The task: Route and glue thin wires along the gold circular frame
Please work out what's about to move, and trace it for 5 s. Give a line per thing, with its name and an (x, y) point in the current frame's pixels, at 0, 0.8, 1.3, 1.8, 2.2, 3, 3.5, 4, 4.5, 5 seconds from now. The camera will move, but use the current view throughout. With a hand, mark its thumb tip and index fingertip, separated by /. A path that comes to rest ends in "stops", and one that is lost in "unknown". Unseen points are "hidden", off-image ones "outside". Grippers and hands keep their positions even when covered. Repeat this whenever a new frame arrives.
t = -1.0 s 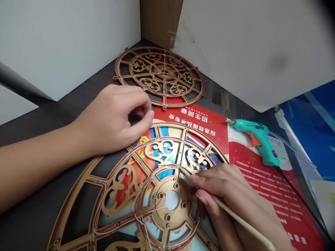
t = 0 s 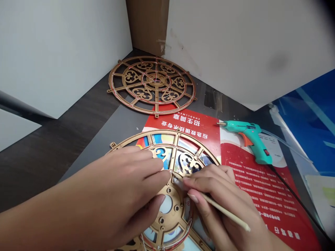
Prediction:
thin wooden stick: (211, 201) (213, 198) (214, 197) (213, 190) (213, 182) (214, 206) (214, 205) (210, 205) stops
right hand: (194, 190)/(183, 190) (196, 187)/(184, 189) (194, 187)/(185, 188) (194, 181)/(185, 184) (196, 175)/(185, 178) (196, 198)/(185, 192) (196, 194)/(184, 190) (195, 196)/(181, 189) (196, 196)/(184, 190) (193, 195)/(180, 189)

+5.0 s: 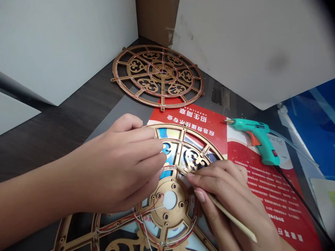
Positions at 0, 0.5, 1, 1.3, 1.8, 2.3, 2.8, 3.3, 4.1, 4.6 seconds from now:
thin wooden stick: (217, 203) (216, 205) (218, 185) (224, 188) (224, 201) (220, 218) (218, 213) (219, 234) hidden hidden
left hand: (159, 164)/(151, 171) (165, 183)/(158, 190) (165, 187)/(164, 192) (164, 184)/(169, 187) (163, 185)/(160, 193) (162, 186)/(167, 191) (161, 188)/(172, 189) (165, 185)/(159, 194) stops
right hand: (199, 191)/(186, 185) (199, 190)/(187, 186) (198, 177)/(188, 175) (203, 178)/(192, 172) (208, 187)/(194, 184) (192, 193)/(183, 184) (200, 193)/(186, 182) (195, 200)/(178, 182) (195, 197)/(177, 184) (194, 200)/(177, 182)

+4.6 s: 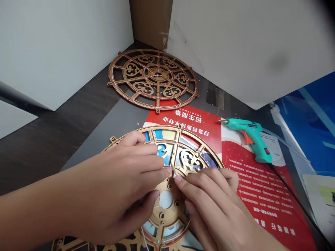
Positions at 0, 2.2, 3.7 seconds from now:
right hand: (188, 199)/(173, 182) (204, 197)/(184, 193) (205, 189)/(185, 185)

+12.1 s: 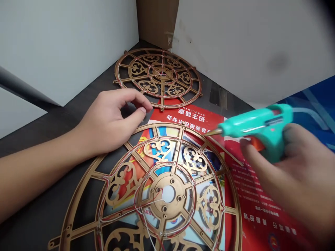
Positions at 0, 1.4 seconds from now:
teal hot glue gun: (263, 129) (227, 139)
left hand: (144, 107)/(149, 111) (163, 162)/(151, 175)
right hand: (234, 143)/(266, 156) (219, 151)/(238, 157)

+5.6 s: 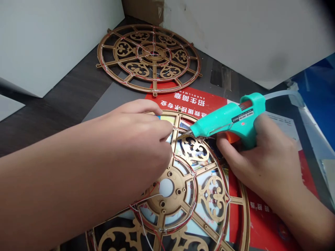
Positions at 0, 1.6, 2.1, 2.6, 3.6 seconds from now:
teal hot glue gun: (237, 121) (239, 120) (238, 121) (240, 118) (262, 104)
right hand: (221, 135)/(247, 140) (222, 134)/(250, 140) (222, 134)/(250, 140) (222, 133)/(249, 138) (229, 118)/(261, 123)

